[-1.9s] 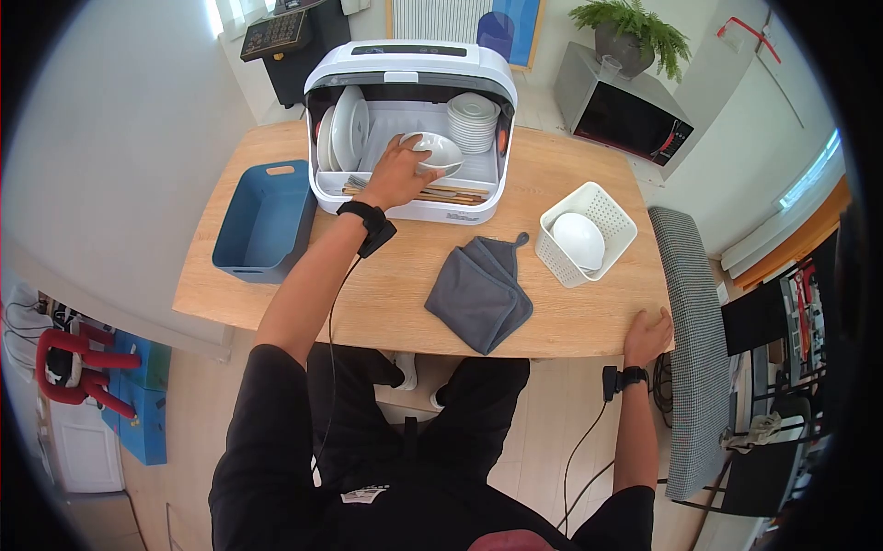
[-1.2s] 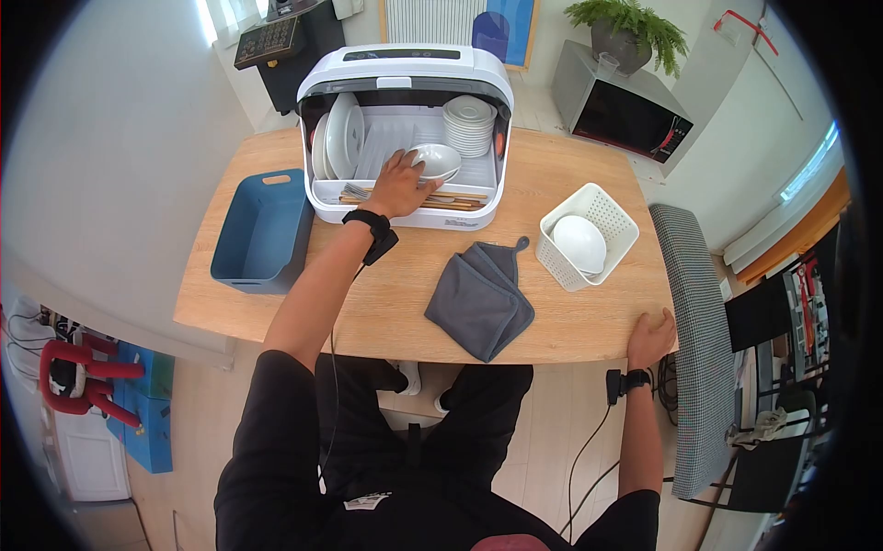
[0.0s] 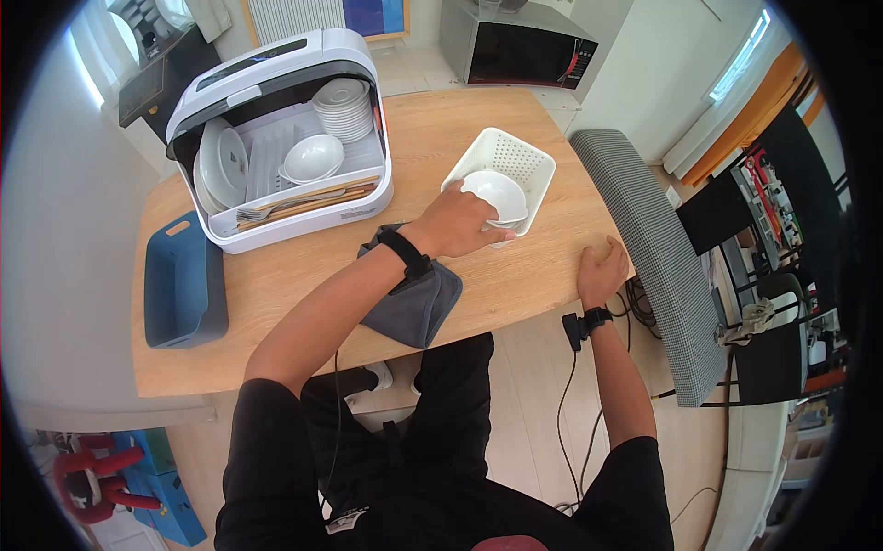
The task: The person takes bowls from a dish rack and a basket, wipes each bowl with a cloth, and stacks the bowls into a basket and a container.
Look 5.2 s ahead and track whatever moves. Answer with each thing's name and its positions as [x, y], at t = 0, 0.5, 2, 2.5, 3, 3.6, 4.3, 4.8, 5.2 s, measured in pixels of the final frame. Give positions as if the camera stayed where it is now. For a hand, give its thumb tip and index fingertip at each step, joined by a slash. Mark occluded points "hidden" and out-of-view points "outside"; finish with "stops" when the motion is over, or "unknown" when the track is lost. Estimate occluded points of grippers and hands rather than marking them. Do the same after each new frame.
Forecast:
small white bowl: [495, 197] [511, 207] [300, 305] [308, 314] [301, 322] [293, 313] [291, 316] [294, 314] [285, 308]
gray cloth: [417, 298] [417, 298] [417, 298] [380, 266] [295, 284] [319, 317] [313, 322] [324, 316] [324, 304]
left hand: [512, 237]/[486, 225] [496, 212]/[498, 200] [303, 343]/[244, 295] [307, 357]/[261, 302] [306, 358]/[260, 302] [305, 352]/[255, 302] [302, 355]/[250, 305] [303, 352]/[250, 305] [298, 347]/[243, 304]
right hand: [591, 250]/[612, 238] [591, 248]/[613, 239] [426, 304]/[428, 277] [362, 295]/[362, 282] [292, 325]/[280, 319] [285, 319]/[282, 307] [281, 312]/[269, 301] [289, 317]/[284, 308] [294, 314]/[288, 304]

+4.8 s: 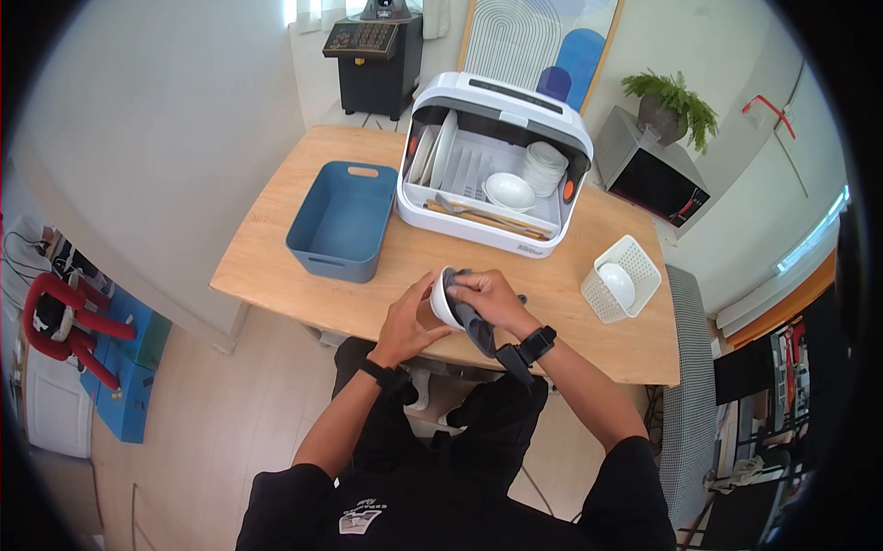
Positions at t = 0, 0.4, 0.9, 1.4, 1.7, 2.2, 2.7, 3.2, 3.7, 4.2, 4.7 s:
small white bowl: [444, 299] [439, 291] [438, 275] [436, 276] [428, 276] [433, 274] [447, 288] [438, 279] [436, 273] [444, 271] [430, 276]
gray cloth: [469, 313] [476, 303] [475, 302] [468, 304] [467, 309] [465, 321] [477, 304] [471, 311] [469, 312] [470, 313] [523, 269]
left hand: [454, 330]/[435, 270] [452, 324]/[432, 265] [447, 310]/[434, 288] [436, 299]/[436, 289] [425, 292]/[434, 284] [437, 296]/[432, 287] [440, 312]/[439, 301] [436, 300]/[435, 293] [434, 299]/[435, 296] [447, 292]/[441, 283] [429, 307]/[426, 294]
right hand: [453, 298]/[447, 289] [460, 297]/[455, 287] [473, 277]/[471, 267] [466, 278]/[467, 267] [460, 285]/[463, 274] [457, 298]/[460, 288] [480, 280]/[479, 270] [465, 293]/[467, 286] [458, 296]/[459, 299] [472, 287]/[468, 285] [532, 260]/[540, 247]

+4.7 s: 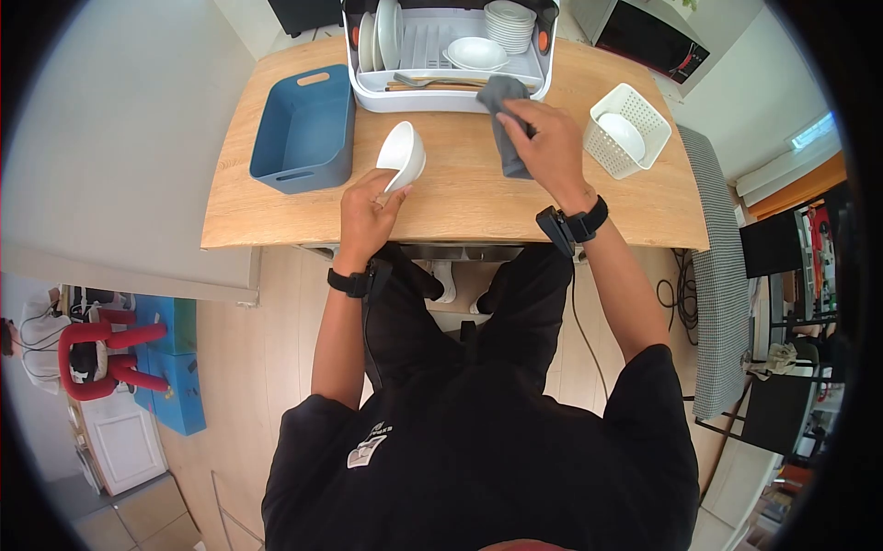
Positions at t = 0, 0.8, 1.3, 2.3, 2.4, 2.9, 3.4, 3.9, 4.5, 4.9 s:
small white bowl: [402, 156] [381, 159] [386, 159] [386, 161] [385, 161] [377, 175] [374, 155] [371, 154] [382, 163] [386, 158]
gray cloth: [508, 127] [494, 177] stops
left hand: [408, 189]/[403, 176] [394, 185]/[388, 174] [399, 188]/[394, 178] [396, 185]/[391, 174] [394, 184]/[389, 174] [391, 184]/[383, 174] [383, 181]/[373, 172] [381, 180]/[368, 173] [396, 182]/[382, 171] [393, 185]/[385, 173]
right hand: [509, 111]/[516, 96] [603, 526]/[586, 524] [621, 424]/[624, 438] [619, 404]/[553, 426] [615, 406]/[550, 428] [585, 416]/[524, 426] [645, 441]/[598, 441] [629, 452]/[586, 445] [572, 465]/[527, 449] [583, 465]/[533, 428]

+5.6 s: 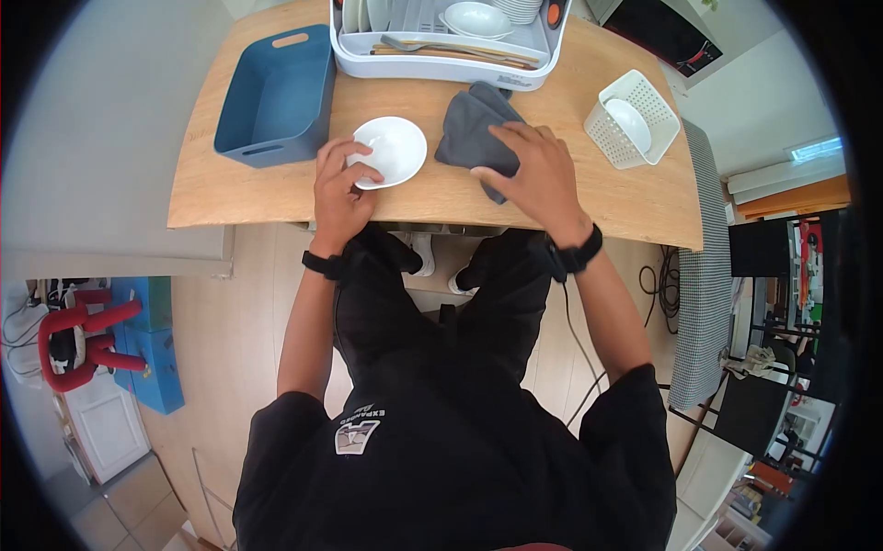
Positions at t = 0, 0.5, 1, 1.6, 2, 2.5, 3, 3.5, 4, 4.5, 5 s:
small white bowl: [389, 152] [398, 148] [405, 148] [403, 147] [413, 136] [438, 122] [458, 140] [452, 142] [445, 156] [449, 147] [466, 174]
gray cloth: [479, 134] [467, 119] [429, 135] [434, 143] [514, 118] [503, 136] [488, 157] [490, 167] [479, 162] [488, 151] [510, 169]
left hand: [366, 182]/[375, 178] [407, 186]/[357, 123] [433, 185]/[401, 111] [437, 188]/[397, 113] [432, 169]/[387, 117] [417, 138]/[424, 147] [422, 149]/[446, 147] [456, 181]/[438, 151] [461, 187]/[425, 135] [429, 129]/[485, 143] [434, 177]/[458, 165]
right hand: [485, 166]/[497, 135] [467, 125]/[473, 115] [422, 160]/[418, 152] [430, 136]/[428, 126] [517, 106]/[521, 98] [515, 130]/[517, 119] [495, 145]/[490, 135] [497, 157]/[499, 151] [489, 173]/[496, 158] [498, 180]/[504, 162] [519, 155]/[507, 151]

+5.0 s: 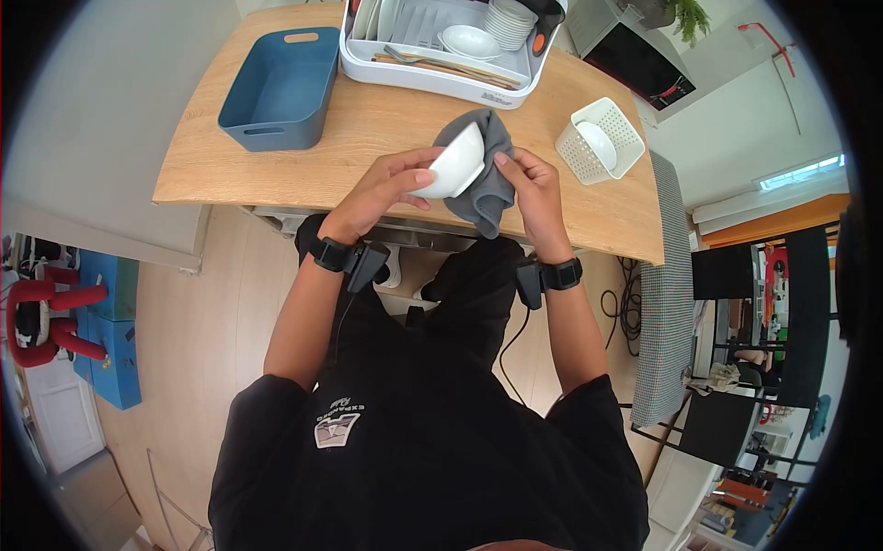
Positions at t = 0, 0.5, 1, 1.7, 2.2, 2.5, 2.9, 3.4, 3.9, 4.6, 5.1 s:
small white bowl: [454, 163] [421, 148] [430, 149] [446, 42] [461, 41] [451, 41] [476, 43] stops
small white bowl: [596, 146] [596, 146] [596, 146] [596, 146] [596, 146] [596, 146] [596, 146] [598, 147] [605, 161] [447, 127] [408, 136]
gray cloth: [487, 175] [476, 174] [500, 163] stops
left hand: [426, 162]/[444, 160] [441, 184]/[402, 120] [440, 178]/[415, 114] [474, 56]/[426, 20] [488, 55]/[449, 17] [472, 57]/[438, 22] [507, 56]/[496, 24] [602, 183]/[591, 157] [609, 167]/[611, 153] [439, 148]/[442, 131] [410, 169]/[409, 139]
right hand: [499, 155]/[488, 153] [480, 168]/[482, 160] [523, 148]/[527, 140] [599, 202]/[602, 201] [642, 223]/[656, 221] [643, 221]/[662, 222] [642, 224]/[659, 224] [642, 226]/[658, 225] [643, 223]/[660, 224] [642, 224]/[656, 221] [643, 224]/[651, 223]

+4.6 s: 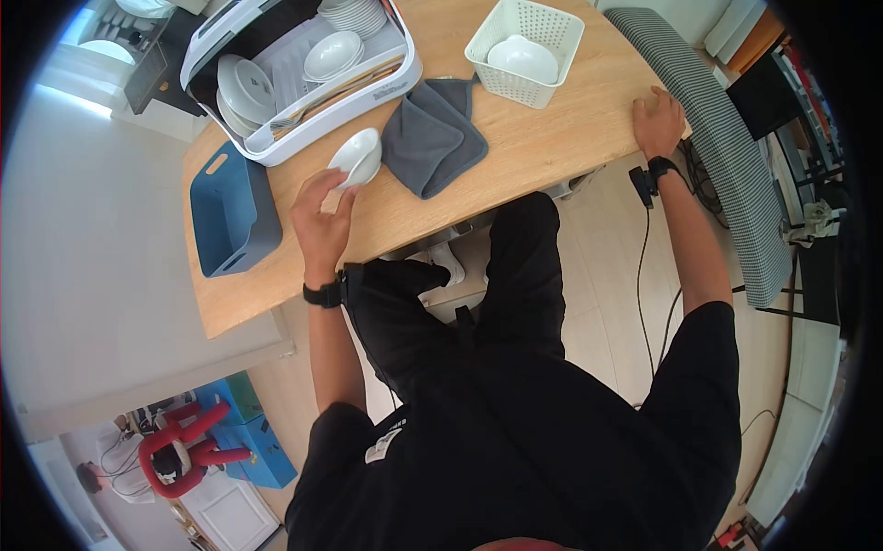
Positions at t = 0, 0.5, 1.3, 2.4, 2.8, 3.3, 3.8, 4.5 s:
small white bowl: [356, 158] [336, 188] [350, 184] [344, 199] [322, 178] [356, 193] [338, 185] [360, 194]
gray cloth: [432, 136] [432, 136] [421, 131] [365, 177] [385, 173] [371, 183] [386, 165] [373, 187]
left hand: [354, 188]/[344, 175] [352, 217]/[329, 198] [365, 210]/[308, 181] [325, 206]/[325, 204] [298, 205]/[304, 196] [344, 211]/[343, 195] [345, 223]/[320, 218] [378, 226]/[324, 181]
right hand: [640, 101]/[655, 88] [641, 100]/[650, 93] [420, 165]/[416, 144] [367, 180]/[343, 167] [383, 177]/[367, 165] [371, 181]/[353, 172] [385, 157]/[364, 148] [369, 191]/[345, 191]

